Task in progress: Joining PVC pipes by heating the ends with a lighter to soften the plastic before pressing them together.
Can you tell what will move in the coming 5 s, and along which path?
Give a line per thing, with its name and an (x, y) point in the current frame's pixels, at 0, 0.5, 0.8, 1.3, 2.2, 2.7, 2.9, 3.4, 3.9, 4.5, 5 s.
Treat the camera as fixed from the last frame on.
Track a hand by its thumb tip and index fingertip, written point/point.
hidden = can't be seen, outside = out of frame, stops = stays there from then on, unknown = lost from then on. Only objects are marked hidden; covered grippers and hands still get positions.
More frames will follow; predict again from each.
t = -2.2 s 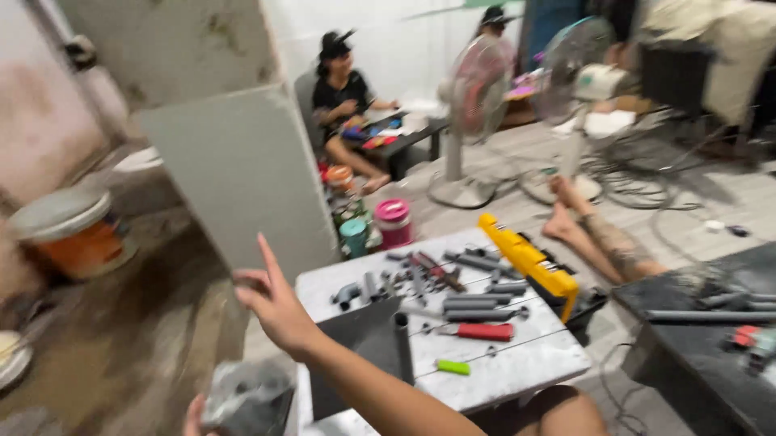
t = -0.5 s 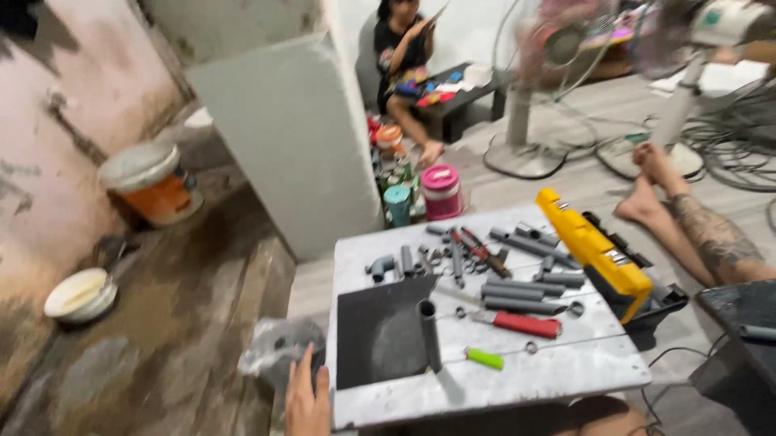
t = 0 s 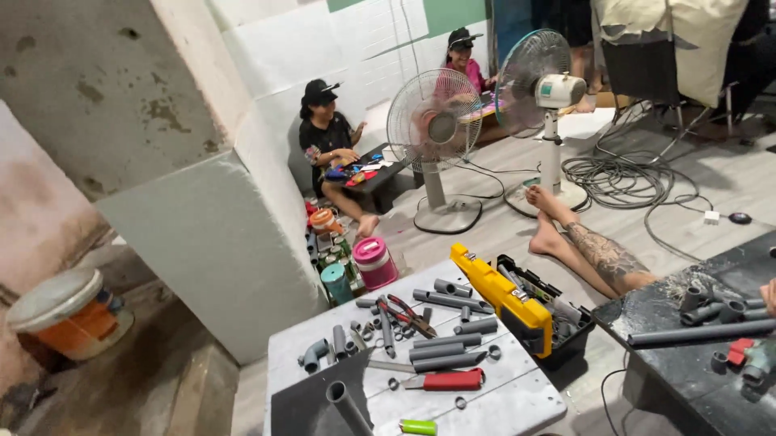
grey PVC pipe with wide open end: (349, 411) (349, 411) (349, 411) (349, 411) (349, 411) (358, 411) (362, 418) outside outside outside outside
green lighter: (418, 426) (418, 426) (418, 426) (418, 426) (418, 426) (418, 426) (417, 425) (450, 422) hidden hidden outside

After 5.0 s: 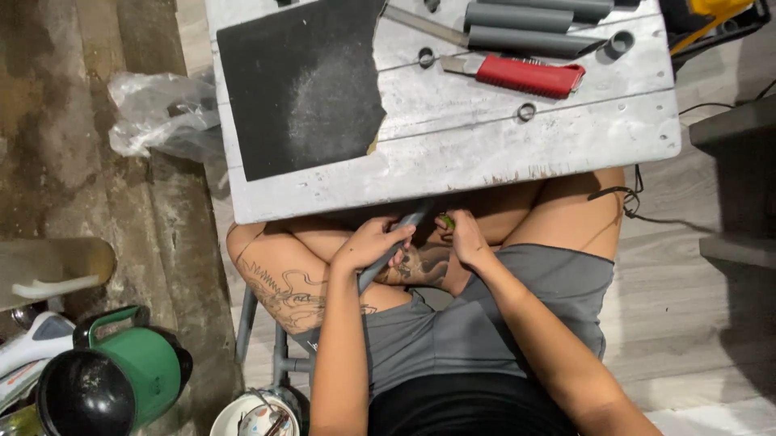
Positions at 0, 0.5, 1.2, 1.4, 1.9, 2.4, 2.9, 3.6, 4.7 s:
green lighter: (446, 223) (443, 218) (448, 218) (449, 218) (450, 217) (450, 215) (450, 212) (452, 207) (460, 206)
right hand: (447, 212)/(444, 236) (446, 206)/(443, 225) (441, 213)/(436, 231) (440, 214)/(440, 225) (438, 214)/(444, 222) (437, 214)/(444, 225) (441, 213)/(447, 229) (446, 204)/(458, 229) (448, 212)/(454, 218)

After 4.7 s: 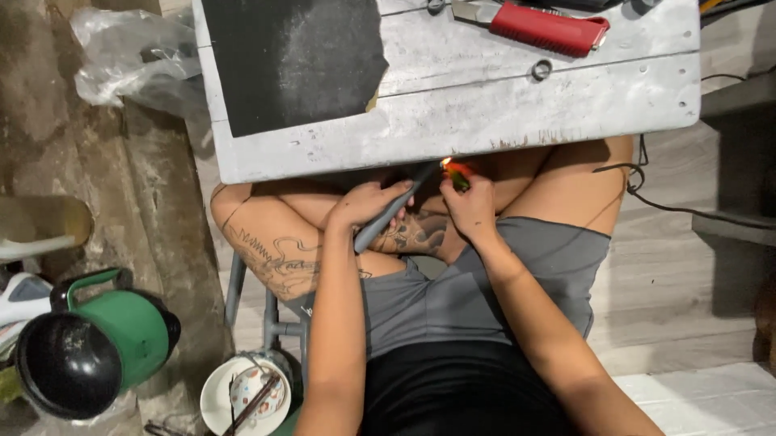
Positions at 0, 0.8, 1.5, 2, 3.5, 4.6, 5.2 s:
right hand: (446, 184)/(452, 190) (452, 180)/(457, 198) (442, 178)/(457, 195) (450, 176)/(458, 196) (440, 175)/(451, 183) (448, 175)/(461, 197) (459, 169)/(456, 200)

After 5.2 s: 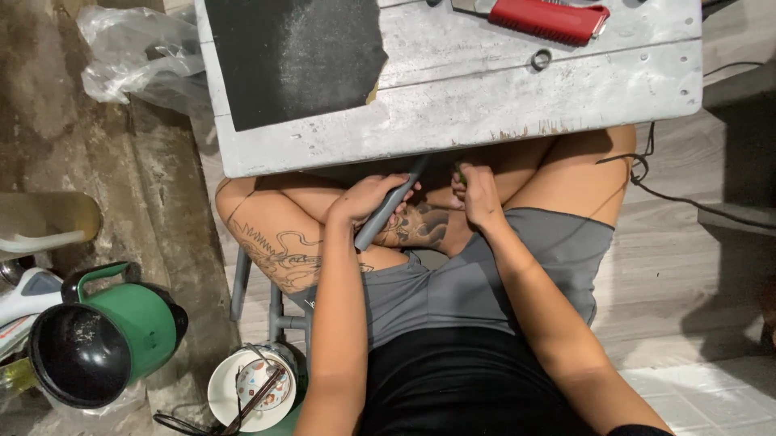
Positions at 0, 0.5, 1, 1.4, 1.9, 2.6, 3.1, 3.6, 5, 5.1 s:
green lighter: (460, 177) (460, 177) (460, 177) (460, 164) (459, 149) (460, 159) (460, 166) stops
left hand: (411, 179)/(406, 202) (414, 183)/(408, 206) (415, 180)/(410, 203) (400, 161)/(404, 184) (407, 170)/(408, 184) (418, 180)/(411, 204) (417, 180)/(412, 203) (418, 184)/(414, 204) (420, 184)/(413, 211) (420, 183)/(413, 210)
right hand: (461, 163)/(458, 194) (451, 170)/(447, 197) (460, 167)/(451, 191) (453, 157)/(455, 152) (465, 147)/(450, 159) (451, 156)/(446, 180) (462, 156)/(449, 175) (458, 163)/(448, 185) (453, 166)/(455, 200) (455, 165)/(457, 198)

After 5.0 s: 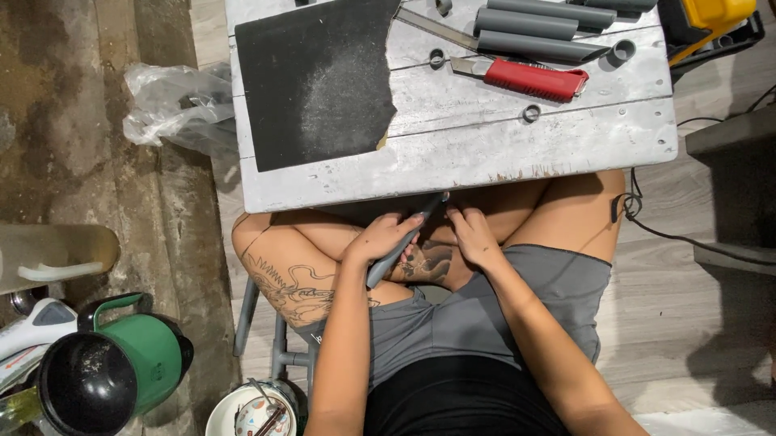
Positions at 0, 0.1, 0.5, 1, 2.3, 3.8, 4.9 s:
left hand: (420, 222)/(413, 247) (420, 221)/(414, 246) (421, 221)/(413, 246) (424, 225)/(416, 246) (419, 221)/(413, 244) (416, 225)/(408, 221) (415, 227)/(406, 221)
right hand: (450, 207)/(453, 237) (452, 205)/(454, 236) (455, 209)/(455, 234) (451, 205)/(457, 233) (450, 211)/(449, 221) (454, 205)/(459, 229) (455, 207)/(453, 213)

